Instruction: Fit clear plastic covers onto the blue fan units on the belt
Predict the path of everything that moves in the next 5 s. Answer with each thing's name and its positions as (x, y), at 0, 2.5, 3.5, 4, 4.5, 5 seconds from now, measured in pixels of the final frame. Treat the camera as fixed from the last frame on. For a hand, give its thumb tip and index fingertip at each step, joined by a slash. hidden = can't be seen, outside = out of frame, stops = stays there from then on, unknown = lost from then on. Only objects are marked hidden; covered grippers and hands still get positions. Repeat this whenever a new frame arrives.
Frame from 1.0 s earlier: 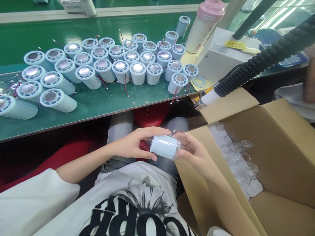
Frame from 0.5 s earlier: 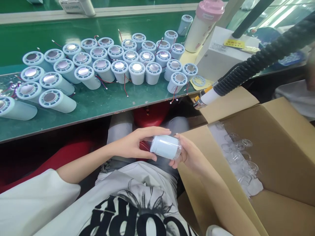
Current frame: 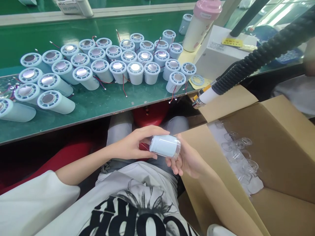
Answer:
light blue fan unit: (163, 146) (168, 24) stops
light blue fan unit: (135, 73) (128, 95) (146, 137) (153, 139) (156, 144) (157, 146)
clear plastic cover: (166, 146) (167, 27) stops
clear plastic cover: hidden (224, 132) (160, 138) (158, 141) (160, 145) (161, 147)
left hand: (156, 160)/(170, 134) (142, 106)/(133, 95) (155, 147)/(155, 127) (155, 152)/(161, 127) (155, 160)/(165, 127) (153, 162)/(166, 130)
right hand: (175, 133)/(165, 155) (224, 130)/(206, 130) (157, 143)/(160, 145) (167, 139)/(166, 140) (165, 157)/(167, 137) (169, 151)/(169, 136)

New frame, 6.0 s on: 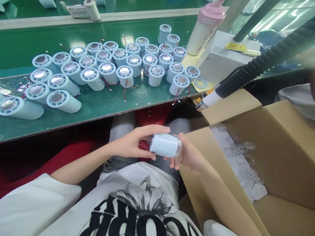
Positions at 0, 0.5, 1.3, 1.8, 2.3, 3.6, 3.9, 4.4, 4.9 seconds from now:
light blue fan unit: (164, 145) (162, 142) (135, 74) (120, 36) (166, 30) stops
light blue fan unit: (125, 76) (125, 76) (125, 76) (125, 76) (130, 81) (155, 143) (157, 139) (158, 143) (158, 145)
clear plastic cover: (167, 146) (164, 141) (129, 54) (119, 28) (138, 32) stops
clear plastic cover: hidden hidden hidden hidden (231, 134) (163, 145) (163, 141) (162, 144) (162, 145)
left hand: (155, 160)/(170, 131) (159, 153)/(165, 127) unknown
right hand: (176, 131)/(165, 148) (168, 156)/(169, 136) (237, 127)/(230, 127) unknown

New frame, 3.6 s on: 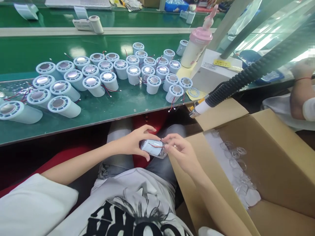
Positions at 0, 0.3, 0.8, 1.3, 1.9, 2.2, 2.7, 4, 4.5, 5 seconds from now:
light blue fan unit: (153, 147) (155, 144) (156, 148) (156, 149) (156, 150) (155, 150) (155, 145) hidden (145, 37) (145, 37)
light blue fan unit: (154, 85) (154, 85) (154, 85) (154, 85) (154, 85) (154, 85) (154, 85) (154, 85) (153, 82) (145, 117)
clear plastic cover: (160, 149) (160, 145) (159, 148) (159, 149) (158, 150) (158, 150) (157, 145) hidden (145, 39) (145, 39)
left hand: (151, 160)/(160, 140) (154, 155)/(160, 135) (152, 163)/(163, 135) (150, 165)/(163, 136) (149, 165)/(163, 137) (148, 166)/(163, 138) (153, 157)/(159, 134) unknown
right hand: (165, 144)/(168, 153) (163, 152)/(162, 143) (164, 161)/(165, 143) (166, 156)/(165, 141) (169, 142)/(164, 146) (169, 138)/(160, 154) (168, 148)/(168, 141) unknown

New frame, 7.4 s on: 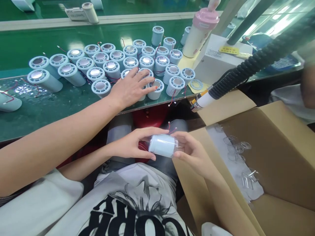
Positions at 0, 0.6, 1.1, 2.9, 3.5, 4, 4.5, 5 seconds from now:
light blue fan unit: (162, 146) (162, 147) (162, 147) (125, 32) (130, 25) stops
light blue fan unit: hidden (143, 88) (143, 88) (143, 88) (141, 89) (141, 131) (151, 138) (156, 139)
clear plastic cover: (166, 146) (167, 148) (166, 148) (125, 35) (131, 28) stops
clear plastic cover: hidden hidden hidden hidden (243, 141) (165, 134) (162, 142) (162, 141)
left hand: (157, 161)/(169, 132) (155, 160)/(169, 133) (154, 161)/(169, 136) (140, 28)/(133, 22) (56, 72)/(89, 79) (141, 115)/(144, 123) (157, 150)/(158, 130) (155, 151)/(160, 129)
right hand: (172, 152)/(171, 138) (176, 138)/(170, 141) (173, 132)/(164, 155) unknown

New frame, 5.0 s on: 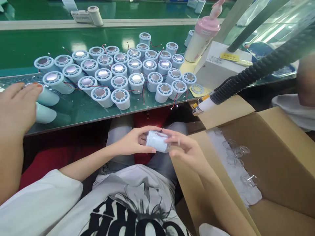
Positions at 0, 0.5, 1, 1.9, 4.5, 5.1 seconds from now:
light blue fan unit: (157, 141) (159, 145) (160, 148) (161, 149) (145, 33) (145, 33)
light blue fan unit: (163, 92) (163, 92) (163, 92) (163, 92) (151, 86) (149, 144)
clear plastic cover: (164, 143) (163, 146) (165, 149) (164, 149) (145, 35) (145, 35)
clear plastic cover: hidden hidden hidden hidden (256, 147) (168, 133)
left hand: (157, 153)/(162, 131) (155, 161)/(165, 131) (154, 163)/(166, 134) (153, 163)/(166, 137) (155, 89)/(151, 81) (157, 143)/(159, 141)
right hand: (167, 148)/(164, 142) (168, 157)/(168, 140) (171, 154)/(169, 140) (172, 136)/(164, 155) (272, 143)/(248, 144) (170, 142)/(160, 135)

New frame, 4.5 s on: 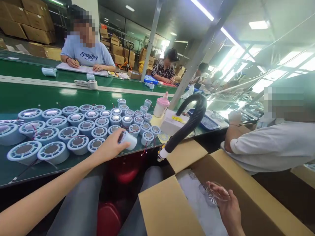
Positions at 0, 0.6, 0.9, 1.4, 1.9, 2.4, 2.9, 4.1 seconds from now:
light blue fan unit: (128, 140) (120, 199) (126, 189) (131, 192) (130, 199) (130, 201) (130, 203) (144, 178)
clear plastic cover: (217, 193) (141, 183) (135, 191) (137, 193) (134, 200) (134, 202) (134, 205) (148, 182)
left hand: (130, 142)/(129, 134) (128, 197)/(131, 194) (131, 197)/(133, 180) (130, 208)/(137, 180) (122, 222)/(137, 182) (122, 226)/(138, 184) (120, 227)/(137, 185) (145, 183)/(147, 166)
right hand: (224, 187)/(212, 191) (143, 194)/(134, 186) (132, 200)/(134, 205) (138, 199)/(138, 194) (136, 219)/(139, 192) (137, 209)/(140, 191) (142, 192)/(140, 196) (143, 195)/(154, 179)

